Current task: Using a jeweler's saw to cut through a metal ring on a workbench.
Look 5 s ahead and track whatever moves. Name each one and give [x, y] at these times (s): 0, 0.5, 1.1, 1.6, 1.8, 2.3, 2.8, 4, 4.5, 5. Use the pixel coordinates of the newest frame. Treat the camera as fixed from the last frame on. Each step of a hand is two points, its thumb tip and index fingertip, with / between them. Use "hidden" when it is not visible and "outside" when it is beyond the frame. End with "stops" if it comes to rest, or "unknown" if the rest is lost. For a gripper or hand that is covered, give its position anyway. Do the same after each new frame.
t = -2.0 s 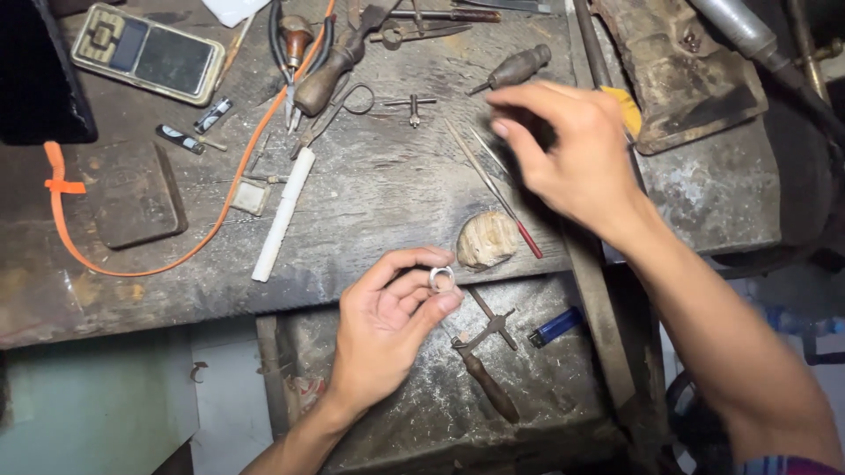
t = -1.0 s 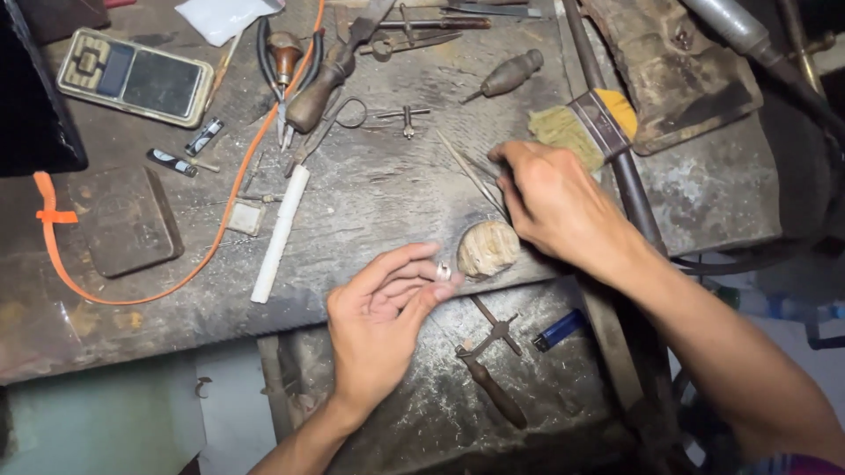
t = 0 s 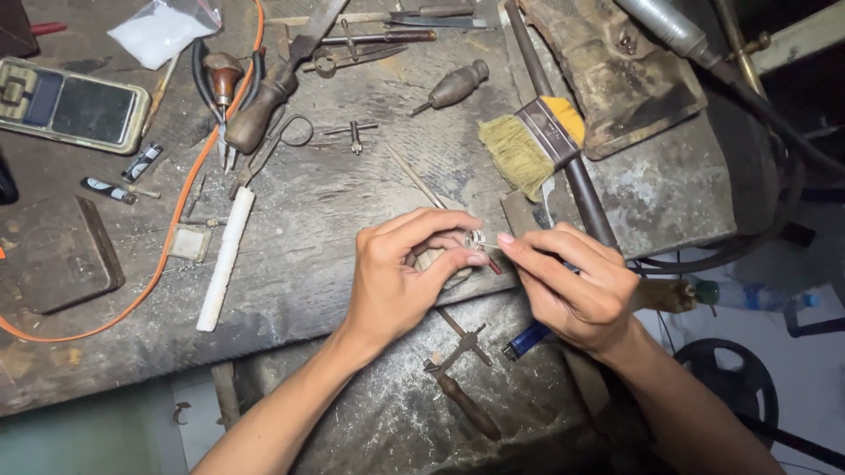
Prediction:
thin dark needle file: [498, 247] [495, 239] [493, 239] [491, 236] [492, 237] [496, 243] [494, 235] [539, 248] [490, 238] [499, 251]
right hand: [513, 241]/[500, 251] [511, 236]/[497, 246] [518, 261]/[498, 242] [520, 256]/[499, 240] [515, 254]/[495, 243] [532, 276]/[508, 247] [519, 244]/[497, 240] [494, 241]/[492, 252] [508, 252]/[492, 242] [500, 243]/[493, 256]

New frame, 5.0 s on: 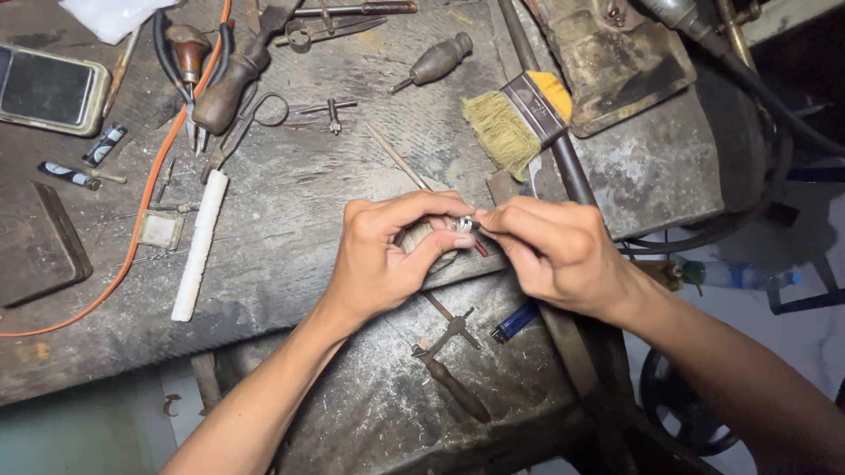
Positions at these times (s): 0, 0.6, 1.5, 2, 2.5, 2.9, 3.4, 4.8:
silver ring: [465, 224] [466, 225] [465, 226] [465, 225] [466, 228] [462, 217] [465, 223] [400, 216]
thin dark needle file: [486, 231] [485, 229] hidden hidden hidden [501, 220] [511, 208] [463, 205]
left hand: [474, 232]/[472, 213] [474, 233]/[471, 214] [475, 235]/[469, 216] [474, 233]/[469, 215] [476, 234]/[470, 216] [477, 230]/[464, 206] [486, 242]/[457, 210] [415, 238]/[385, 201]
right hand: [487, 224]/[480, 237] [490, 225]/[490, 244] [501, 229]/[481, 232] [497, 230]/[479, 230] [494, 215]/[479, 237] [483, 209]/[469, 210] [513, 204]/[485, 182] [424, 223]/[421, 199]

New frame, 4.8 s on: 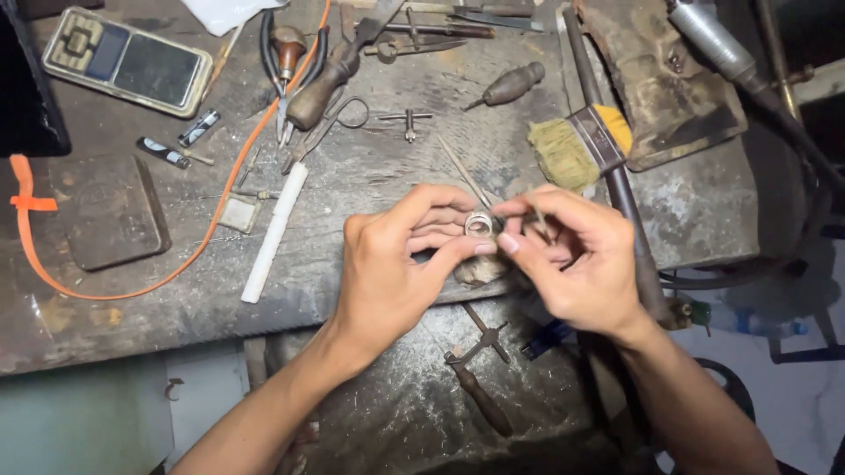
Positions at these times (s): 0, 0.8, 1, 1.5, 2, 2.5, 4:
silver ring: [479, 226] [513, 225] [517, 228] [505, 223] [490, 224] [493, 224] [508, 233]
thin dark needle file: [540, 222] [571, 229] [576, 230] [551, 172] [539, 175] [543, 203] hidden
left hand: [493, 248]/[471, 210] [522, 241]/[515, 216] [511, 238]/[521, 213] [496, 232]/[512, 206] [490, 237]/[497, 206] [495, 238]/[504, 204] [497, 233]/[511, 218]
right hand: [500, 235]/[498, 212] [522, 235]/[528, 222] [517, 242]/[531, 217] [566, 182]/[543, 155] [564, 177]/[530, 158] [570, 205]/[538, 190] [570, 206]/[549, 179]

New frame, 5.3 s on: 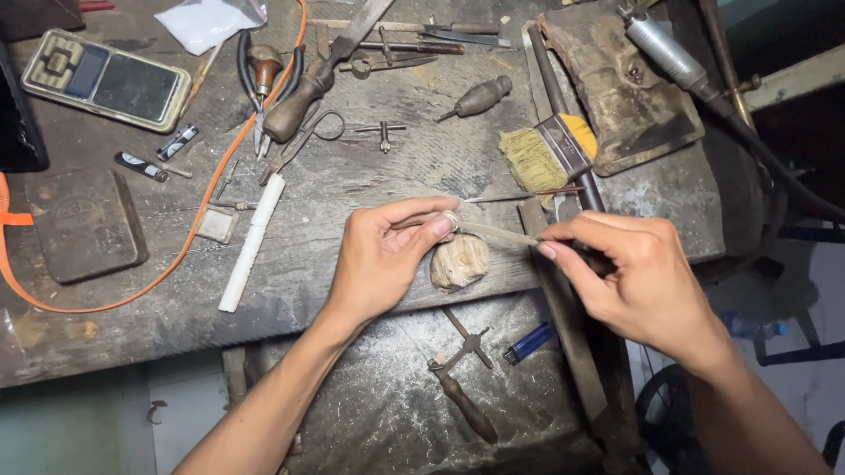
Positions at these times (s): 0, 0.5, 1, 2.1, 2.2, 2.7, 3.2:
silver ring: [449, 222] [447, 226] [445, 223] [440, 217] [441, 216] [458, 219] [468, 234]
red-handled half-round file: [522, 239] [518, 249] [515, 252] [503, 263] [505, 263] [522, 203] [502, 216]
left hand: [450, 226]/[456, 202] [448, 225]/[450, 213] [444, 223]/[445, 209] [437, 217]/[437, 200] [439, 216]/[436, 197] [453, 234]/[454, 221] [467, 246]/[458, 238]
right hand: [541, 249]/[538, 242] [535, 258]/[533, 254] [530, 263]/[527, 254] [518, 268]/[510, 275] [519, 268]/[509, 275] [497, 250]/[505, 226] [469, 248]/[477, 213]

